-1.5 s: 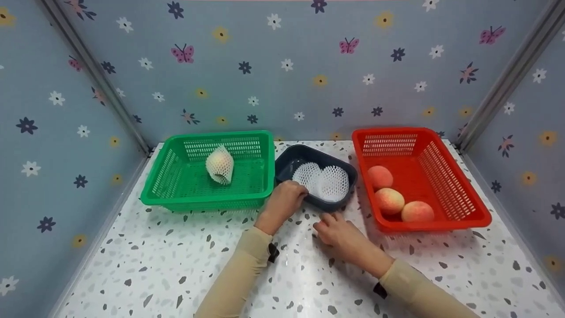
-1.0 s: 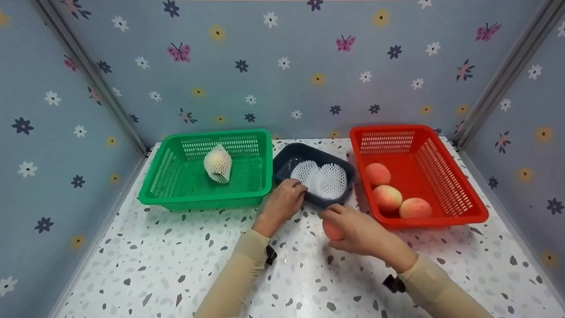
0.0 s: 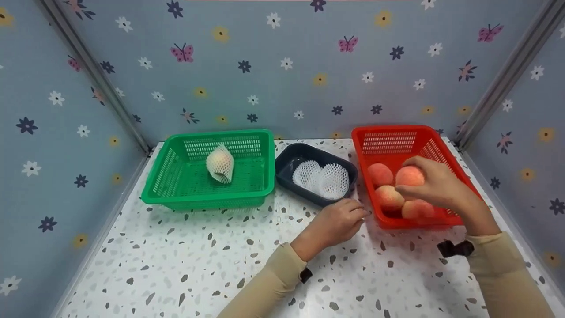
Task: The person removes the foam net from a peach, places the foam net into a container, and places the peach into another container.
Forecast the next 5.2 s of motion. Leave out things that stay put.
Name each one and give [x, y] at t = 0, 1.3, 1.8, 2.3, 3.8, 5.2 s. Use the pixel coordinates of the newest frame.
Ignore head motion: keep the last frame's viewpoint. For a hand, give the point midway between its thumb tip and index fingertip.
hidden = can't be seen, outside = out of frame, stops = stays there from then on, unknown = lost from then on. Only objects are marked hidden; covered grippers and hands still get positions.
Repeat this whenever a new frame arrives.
left hand: [360, 210] [380, 219] [380, 219] [380, 219] [380, 218] [302, 198]
right hand: [392, 176] [398, 173] [393, 176] [391, 178] [396, 163] [371, 175]

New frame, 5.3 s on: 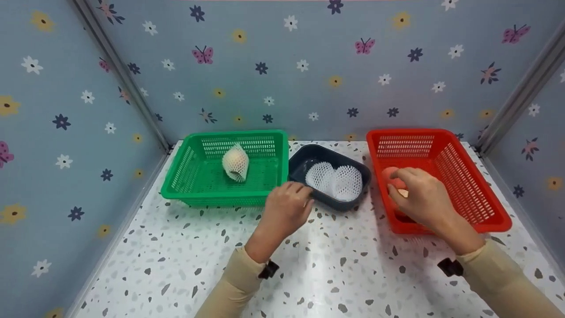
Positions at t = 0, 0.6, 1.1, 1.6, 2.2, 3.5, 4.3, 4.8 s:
pale yellow and pink peach: [235, 162] [235, 162] [235, 162] [234, 162] [235, 160] [239, 158] [243, 142] [253, 147]
white foam net: [236, 163] [236, 163] [236, 163] [237, 162] [237, 161] [242, 158] [245, 143] [255, 148]
left hand: [304, 192] [259, 169] [233, 160] [227, 158] [225, 151] [232, 149] [238, 136] [249, 143]
right hand: [382, 178] [357, 198] [304, 196] [269, 190] [267, 190] [267, 189] [269, 189] [305, 204]

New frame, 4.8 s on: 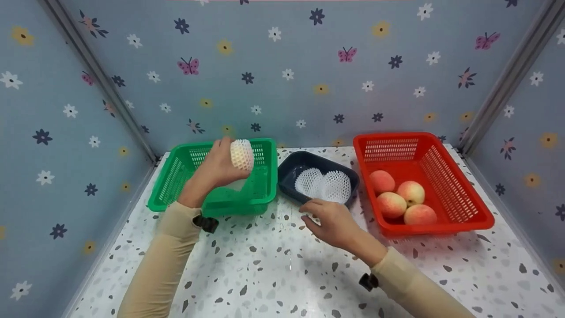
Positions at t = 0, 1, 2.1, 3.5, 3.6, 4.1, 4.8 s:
pale yellow and pink peach: [240, 156] [294, 206] [321, 222] [325, 222] stops
white foam net: [242, 157] [294, 209] [323, 222] stops
left hand: [237, 152] [290, 203] [316, 219] [323, 216] stops
right hand: [294, 211] [339, 223] [348, 232] [349, 233] [348, 233] [346, 229] [332, 211]

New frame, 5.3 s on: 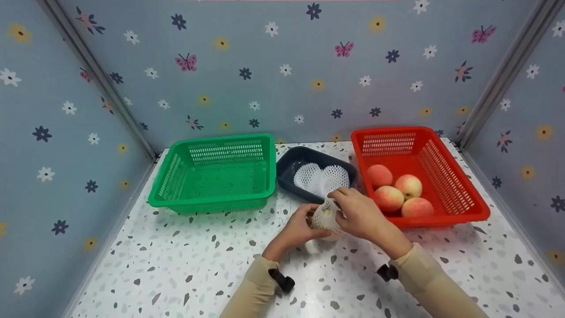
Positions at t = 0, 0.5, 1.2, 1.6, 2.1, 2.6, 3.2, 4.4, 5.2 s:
pale yellow and pink peach: [326, 222] [329, 226] [329, 227] [329, 227] [331, 228] [336, 229] [347, 223] [350, 216] [350, 216]
white foam net: [327, 217] [330, 221] [328, 225] [328, 226] [331, 226] [336, 224] [345, 213] [336, 180] [313, 160]
left hand: [320, 215] [316, 215] [287, 212] [279, 213] [280, 214] [282, 214] [288, 198] [299, 187] [299, 188]
right hand: [327, 201] [335, 205] [321, 212] [322, 214] [328, 208] [332, 202] [342, 201] [338, 182] [308, 157]

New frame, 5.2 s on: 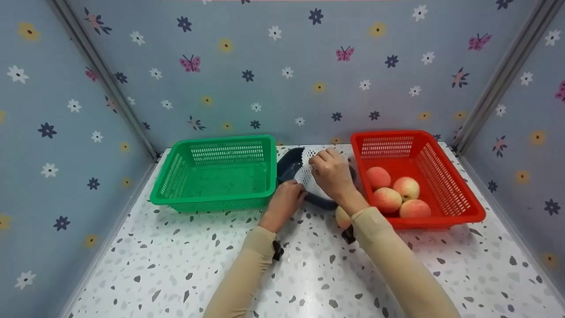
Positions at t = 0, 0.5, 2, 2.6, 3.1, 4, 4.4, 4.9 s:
white foam net: [313, 161] [308, 170] [315, 174] [315, 173] stops
right hand: [308, 158] [304, 164] [301, 186] [301, 184] [301, 186] [317, 188] [330, 203] [334, 206]

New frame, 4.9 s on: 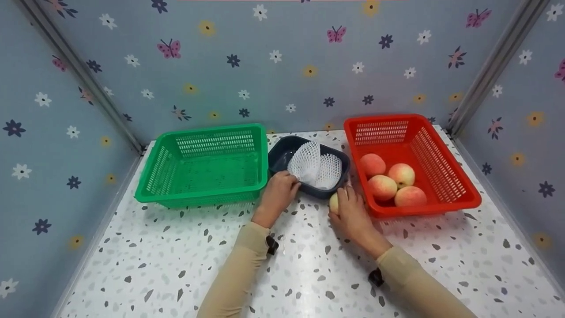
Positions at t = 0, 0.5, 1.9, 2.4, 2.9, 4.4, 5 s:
pale yellow and pink peach: [339, 204] [337, 206] [428, 176] [432, 176] [433, 182] [426, 186] [425, 186]
left hand: [293, 179] [292, 180] [381, 208] stops
right hand: [329, 196] [326, 200] [415, 167] [419, 166] [421, 174] [425, 181] unknown

